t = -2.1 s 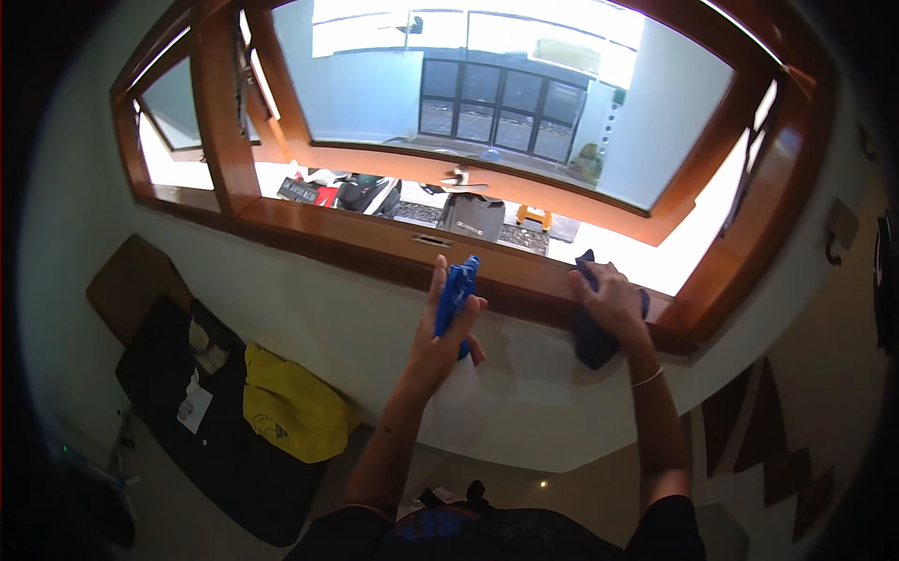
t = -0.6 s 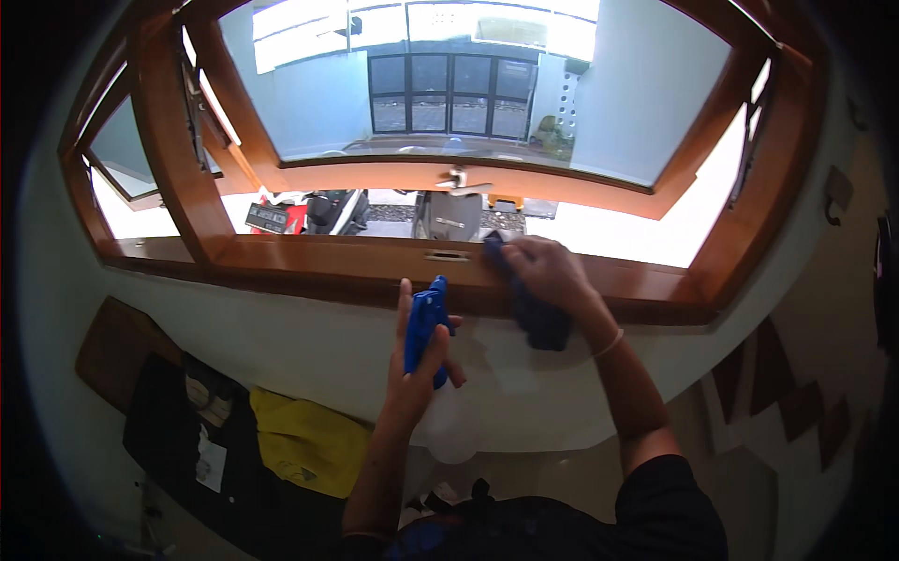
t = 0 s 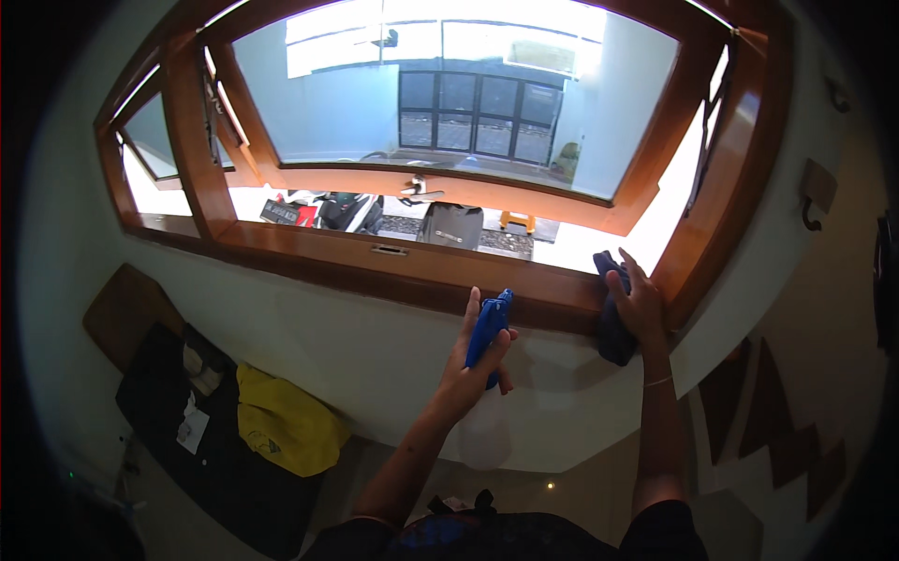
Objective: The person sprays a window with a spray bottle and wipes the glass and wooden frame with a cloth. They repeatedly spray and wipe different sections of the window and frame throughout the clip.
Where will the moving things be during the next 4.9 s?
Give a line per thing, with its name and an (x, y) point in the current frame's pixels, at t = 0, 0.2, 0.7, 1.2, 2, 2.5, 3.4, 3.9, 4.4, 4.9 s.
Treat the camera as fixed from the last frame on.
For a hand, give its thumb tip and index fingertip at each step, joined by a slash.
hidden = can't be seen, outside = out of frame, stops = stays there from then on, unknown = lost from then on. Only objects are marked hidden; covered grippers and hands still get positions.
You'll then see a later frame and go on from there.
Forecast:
spray bottle with blue trigger head: (486, 381) (437, 367) (278, 331) (215, 327) (225, 331) (361, 348) (307, 334) (223, 321) (236, 324) (365, 344)
dark blue cloth: (615, 311) (599, 311) (360, 273) (260, 244) (276, 251) (514, 300) (414, 286) (264, 256) (288, 258) (488, 301)
left hand: (505, 332)/(468, 292) (446, 316)/(409, 283) (262, 278)/(242, 264) (201, 288)/(191, 279) (215, 289)/(212, 275) (367, 300)/(354, 269) (297, 284)/(281, 264) (216, 285)/(209, 272) (229, 284)/(229, 267) (374, 302)/(366, 265)
right hand: (611, 273)/(624, 254) (589, 275)/(608, 264) (320, 265)/(342, 249) (238, 218)/(250, 224) (255, 226)/(270, 227) (508, 260)/(513, 266) (383, 258)/(398, 256) (236, 235)/(246, 235) (264, 233)/(282, 234) (470, 266)/(481, 264)

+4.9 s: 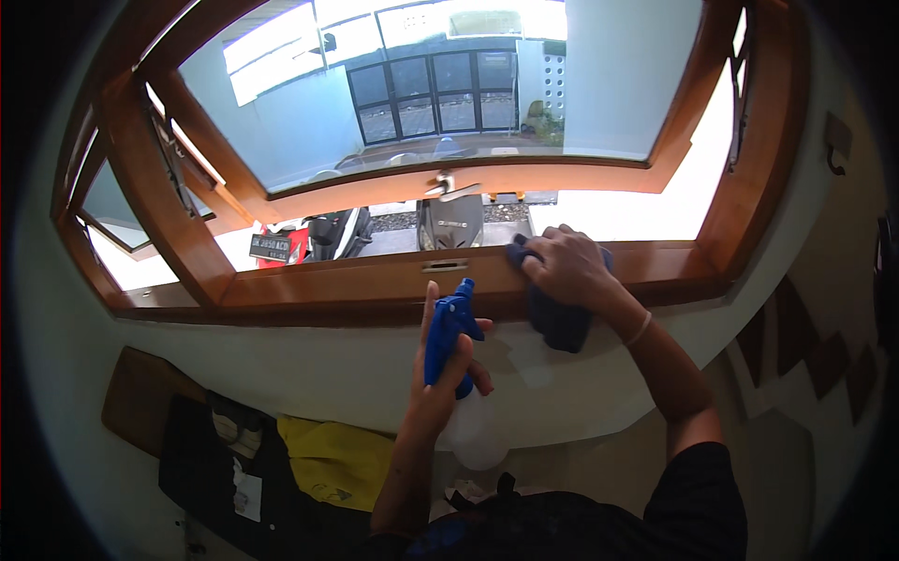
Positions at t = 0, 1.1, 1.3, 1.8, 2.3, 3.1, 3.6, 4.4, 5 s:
spray bottle with blue trigger head: (461, 384) (533, 397) (560, 370) (583, 350) (576, 346) (464, 372) (449, 383) (264, 435) (252, 433)
dark blue cloth: (559, 292) (647, 274) (671, 275) (668, 273) (663, 275) (530, 290) (642, 284) (267, 296) (267, 294)
left hand: (464, 336)/(427, 290) (557, 345)/(505, 296) (603, 313)/(558, 263) (629, 286)/(605, 264) (627, 281)/(605, 259) (475, 312)/(451, 277) (461, 322)/(433, 284) (241, 394)/(232, 369) (223, 395)/(225, 370)
right hand: (533, 260)/(539, 254) (629, 235)/(633, 238) (668, 231)/(667, 232) (676, 227)/(673, 229) (669, 231)/(669, 231) (499, 259)/(498, 259) (631, 243)/(637, 239) (232, 274)/(249, 269) (238, 265)/(252, 267)

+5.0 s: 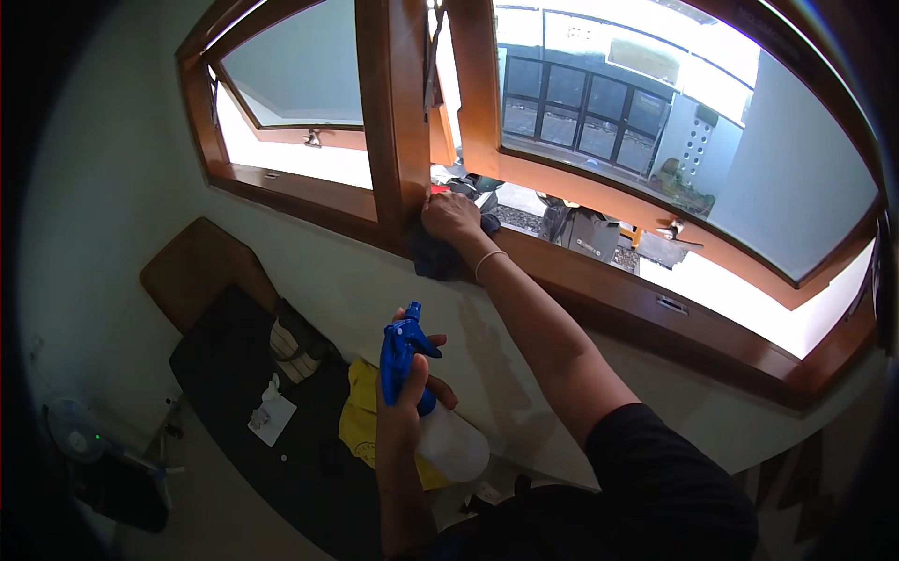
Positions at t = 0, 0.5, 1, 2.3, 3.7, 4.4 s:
spray bottle with blue trigger head: (426, 403) (484, 387) (572, 398) (603, 402) (527, 393) (730, 430)
dark blue cloth: (442, 245) (510, 275) (562, 294) (654, 331) (508, 274) (780, 385)
left hand: (419, 350)/(403, 315) (489, 335)/(471, 298) (584, 348)/(567, 327) (623, 353)/(587, 311) (543, 341)/(508, 299) (757, 397)/(739, 356)
right hand: (425, 201)/(434, 210) (483, 229)/(490, 232) (538, 253)/(542, 255) (625, 304)/(634, 297) (480, 234)/(491, 242) (782, 350)/(777, 345)

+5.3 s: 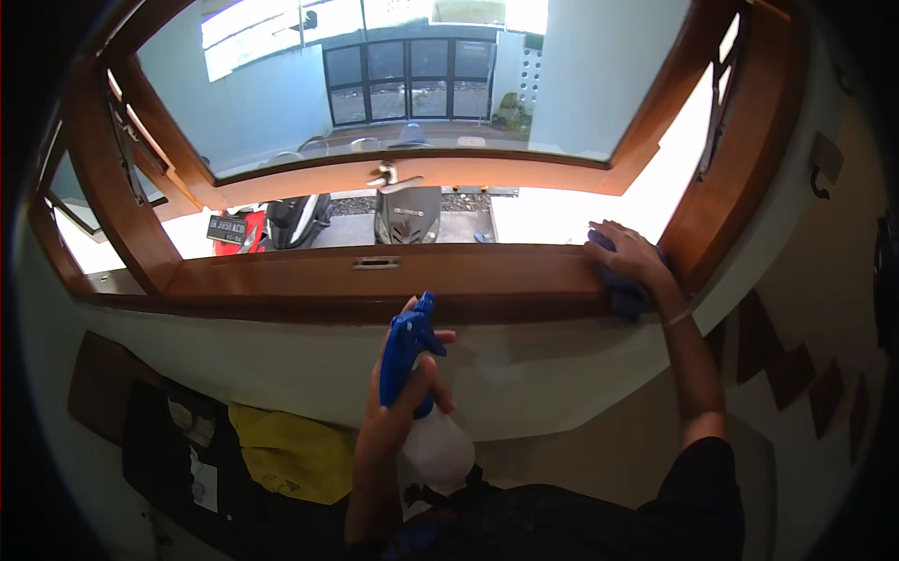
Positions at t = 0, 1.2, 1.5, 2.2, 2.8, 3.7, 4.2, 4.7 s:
spray bottle with blue trigger head: (421, 403) (427, 401) (424, 398) (239, 416) (216, 410) (317, 418) (536, 392) (356, 391)
dark blue cloth: (622, 275) (600, 258) (570, 265) (208, 271) (233, 280) (311, 277) (622, 268) (419, 280)
left hand: (431, 360)/(412, 308) (438, 360)/(420, 305) (434, 352)/(418, 301) (220, 385)/(217, 357) (195, 375)/(193, 345) (301, 381)/(293, 341) (553, 346)/(527, 298) (334, 345)/(320, 304)
right hand: (586, 253)/(596, 234) (591, 269)/(567, 260) (578, 285)/(555, 271) (199, 282)/(193, 280) (239, 312)/(225, 306) (290, 294)/(284, 285) (622, 282)/(610, 271) (410, 324)/(393, 320)

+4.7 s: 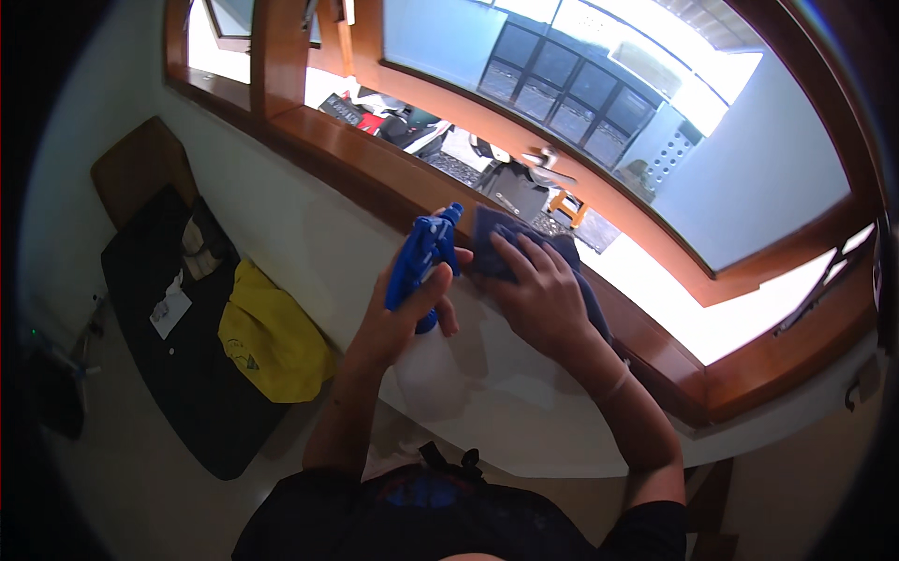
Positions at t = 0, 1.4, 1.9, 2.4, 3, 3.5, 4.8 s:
spray bottle with blue trigger head: (426, 320) (393, 319) (566, 419) (403, 312) (269, 239) (256, 226) (235, 263)
dark blue cloth: (530, 262) (458, 203) (682, 367) (513, 235) (341, 126) (335, 128) (364, 165)
left hand: (447, 264)/(441, 221) (414, 268)/(418, 225) (605, 394)/(606, 339) (427, 260)/(424, 217) (280, 192)/(286, 170) (263, 189)/(272, 170) (233, 218)/(246, 193)
right hand: (496, 293)/(483, 280) (425, 202)/(426, 190) (673, 363)/(674, 343) (484, 256)/(478, 228) (321, 116)/(332, 120) (320, 117)/(330, 112) (335, 178)/(343, 150)

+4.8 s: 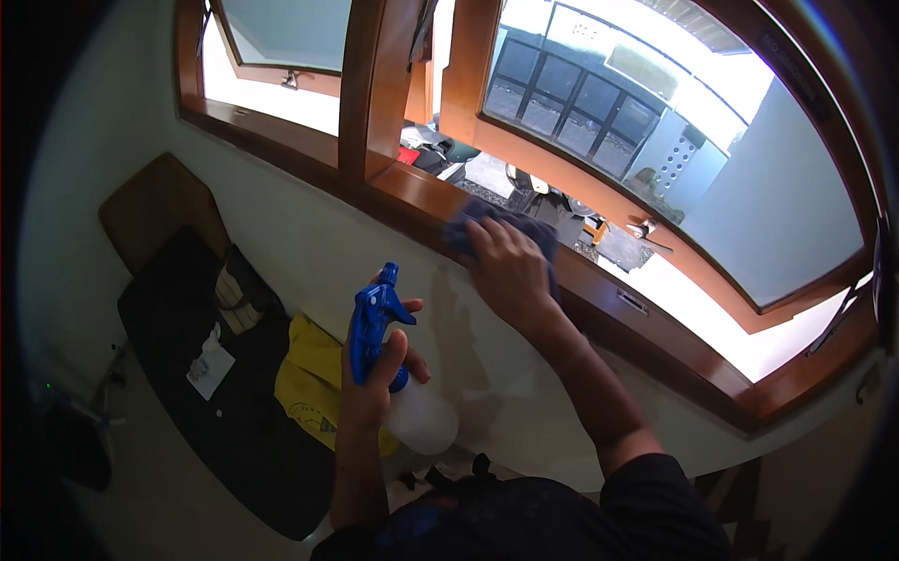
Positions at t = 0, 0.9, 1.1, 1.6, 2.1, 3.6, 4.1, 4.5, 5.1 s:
spray bottle with blue trigger head: (398, 376) (606, 432) (662, 446) (687, 443) (672, 435) (616, 430) (520, 380) (393, 368) (396, 367)
dark blue cloth: (499, 243) (686, 356) (746, 406) (742, 403) (738, 397) (735, 398) (565, 273) (434, 195) (455, 215)
left hand: (397, 329)/(379, 283) (637, 404)/(624, 372) (698, 416)/(684, 394) (726, 410)/(704, 409) (716, 403)/(694, 402) (657, 394)/(635, 365) (552, 339)/(532, 303) (408, 322)/(394, 289) (411, 329)/(400, 293)
right hand: (463, 255)/(472, 224) (673, 354)/(678, 335) (741, 385)/(743, 376) (748, 383)/(747, 375) (750, 368)/(745, 366) (734, 375)/(732, 366) (534, 280)/(525, 253) (406, 164)/(422, 170) (404, 190)/(414, 189)

